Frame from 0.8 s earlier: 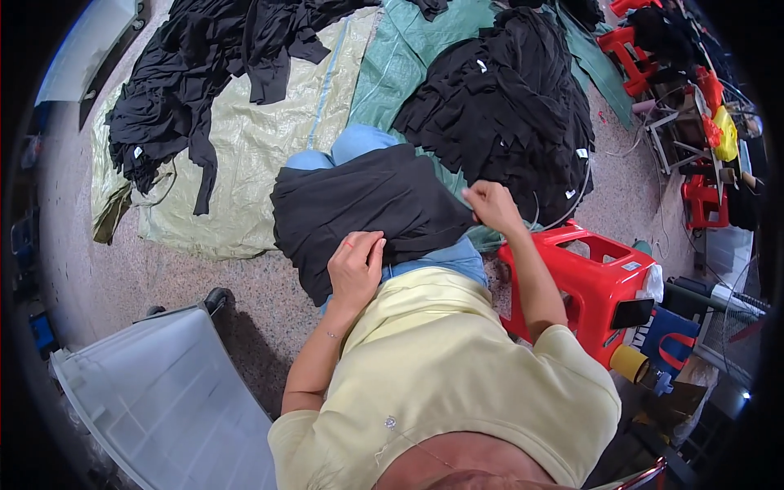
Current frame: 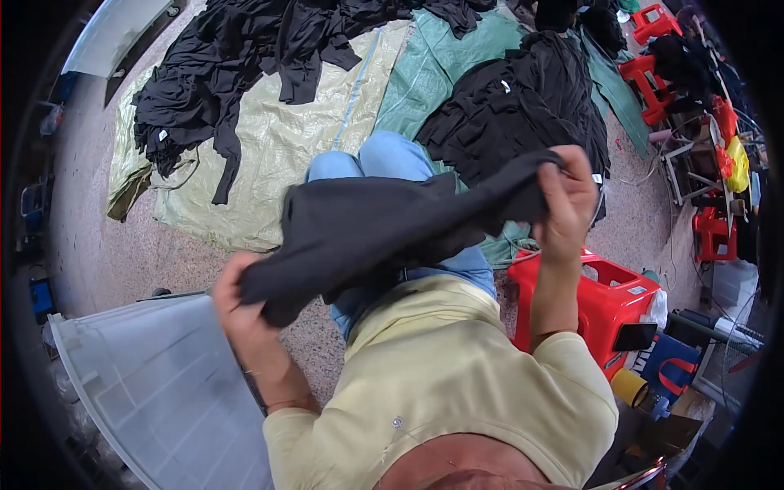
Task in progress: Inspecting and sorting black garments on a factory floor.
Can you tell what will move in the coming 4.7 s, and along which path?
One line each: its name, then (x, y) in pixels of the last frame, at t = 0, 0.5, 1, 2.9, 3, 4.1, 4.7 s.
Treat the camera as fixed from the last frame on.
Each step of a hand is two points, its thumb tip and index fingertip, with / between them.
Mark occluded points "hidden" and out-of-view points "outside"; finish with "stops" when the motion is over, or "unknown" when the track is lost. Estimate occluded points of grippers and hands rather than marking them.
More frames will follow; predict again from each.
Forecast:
black garment: (386, 227) (403, 170) (391, 183) (380, 193) (379, 194) (368, 205) (396, 198)
left hand: (267, 286)/(260, 263) (402, 198)/(395, 186) (389, 185)/(384, 194) (386, 232)/(385, 228) (387, 234)/(385, 228) (379, 237)/(383, 242) (362, 193)/(362, 210)
right hand: (540, 172)/(543, 165) (491, 102)/(495, 107) (455, 97)/(463, 86) (398, 233)/(397, 226) (399, 233)/(397, 227) (388, 241)/(391, 235) (372, 266)/(374, 254)

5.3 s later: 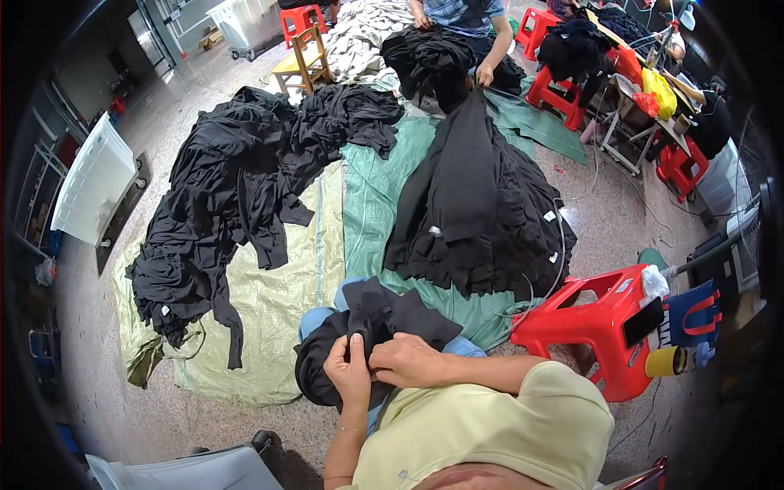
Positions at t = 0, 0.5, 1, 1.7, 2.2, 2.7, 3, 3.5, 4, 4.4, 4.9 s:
black garment: (377, 325) (370, 333) (370, 333) (369, 335) (368, 334) (371, 333) (369, 331) (366, 334) (362, 334) (363, 337) (362, 341)
left hand: (358, 337)/(360, 341) (372, 357)/(373, 364) (375, 362)/(378, 368) (376, 364)/(377, 367) (371, 361)/(375, 364) (348, 341)/(356, 353) (344, 343)/(352, 345) (333, 342)/(338, 344) (372, 347)/(374, 351) (377, 357)/(376, 366) (381, 367)/(377, 366)
right hand: (378, 377)/(379, 368) (390, 364)/(385, 358) (387, 365)/(385, 360) (379, 356)/(380, 357) (383, 373)/(387, 368) (380, 392)/(379, 383) (392, 369)/(389, 359) (392, 366)/(388, 360) (386, 360)/(384, 350) (388, 364)/(385, 355) (389, 364)/(385, 358)

